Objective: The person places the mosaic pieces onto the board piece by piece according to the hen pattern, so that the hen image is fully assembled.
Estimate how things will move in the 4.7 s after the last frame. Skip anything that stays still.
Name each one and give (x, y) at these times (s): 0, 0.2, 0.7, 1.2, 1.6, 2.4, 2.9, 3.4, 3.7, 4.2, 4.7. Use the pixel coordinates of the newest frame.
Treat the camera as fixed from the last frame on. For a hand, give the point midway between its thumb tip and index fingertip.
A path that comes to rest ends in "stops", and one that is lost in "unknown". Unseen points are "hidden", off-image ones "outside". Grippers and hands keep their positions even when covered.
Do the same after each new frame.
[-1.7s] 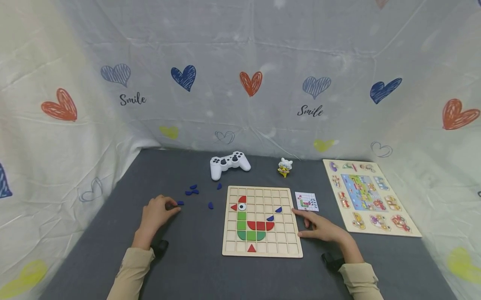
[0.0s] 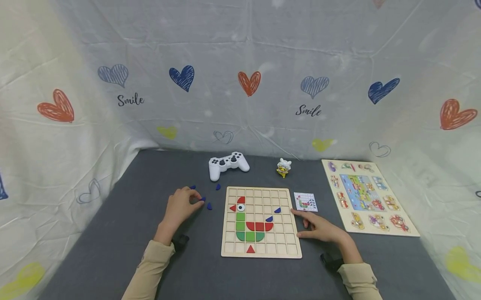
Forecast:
blue half-round mosaic piece: (203, 199) (210, 199) (225, 201) (240, 205) (252, 208) (269, 212) (277, 215) (280, 217) stops
left hand: (200, 202) (207, 202) (224, 204) (238, 207) (250, 212) (267, 215) (274, 218) (276, 219) (277, 221) (275, 218) (264, 213)

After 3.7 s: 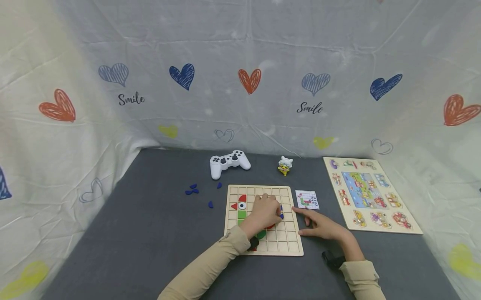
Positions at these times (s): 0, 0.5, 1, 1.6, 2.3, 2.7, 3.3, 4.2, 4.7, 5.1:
blue half-round mosaic piece: (210, 204) (210, 204) (210, 204) hidden hidden (209, 206) (210, 206) (232, 207) (249, 211) (262, 216)
left hand: (278, 219) (276, 216) (265, 211) (239, 207) (216, 207) (208, 207) (207, 208) (230, 209) (248, 213) (260, 218)

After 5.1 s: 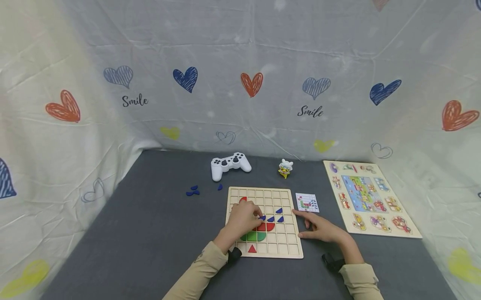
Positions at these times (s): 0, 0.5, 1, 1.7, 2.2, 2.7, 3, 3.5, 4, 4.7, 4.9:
blue half-round mosaic piece: (262, 217) (273, 224) (279, 227) stops
left hand: (260, 220) (270, 226) (277, 229) (279, 231) (276, 228) (262, 220) (252, 215) (225, 207) (200, 196) (190, 187) (191, 187)

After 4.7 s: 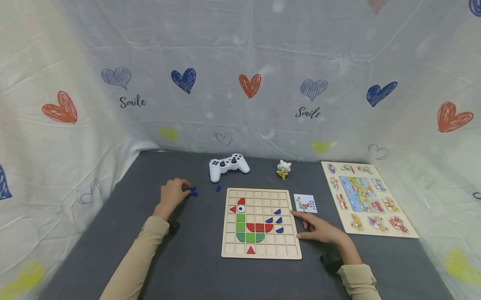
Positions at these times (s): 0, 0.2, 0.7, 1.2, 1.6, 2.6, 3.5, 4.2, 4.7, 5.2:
blue half-round mosaic piece: (192, 188) (193, 188) (194, 187) (205, 188) (218, 190) (248, 198) (270, 206) (282, 209) (286, 210) (286, 211)
left hand: (188, 189) (189, 189) (192, 188) (204, 189) (218, 191) (246, 200) (268, 207) (280, 209) (284, 210) (285, 214)

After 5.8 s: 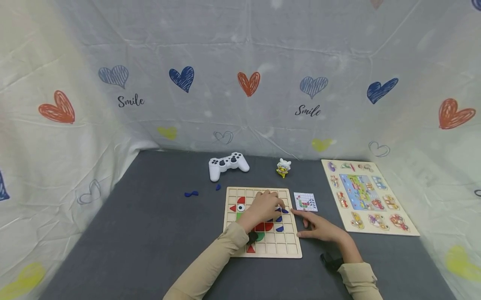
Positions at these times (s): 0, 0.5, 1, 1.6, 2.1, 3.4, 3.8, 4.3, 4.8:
blue half-round mosaic piece: (187, 195) (187, 195) (187, 195) (187, 195) hidden (190, 197) (198, 199) (211, 203) (225, 205)
left hand: (282, 212) (271, 208) (253, 203) (227, 201) (206, 200) (190, 200) (199, 201) (212, 205) (227, 207)

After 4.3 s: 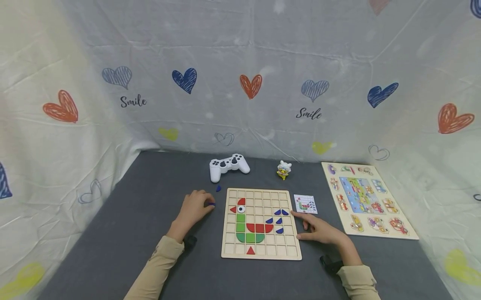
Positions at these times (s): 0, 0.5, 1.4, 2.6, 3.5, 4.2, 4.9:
blue half-round mosaic piece: (211, 203) (226, 206) (254, 209) (285, 216) (287, 220) stops
left hand: (212, 206) (227, 208) (255, 211) (286, 220) (288, 223) (278, 218) (247, 207)

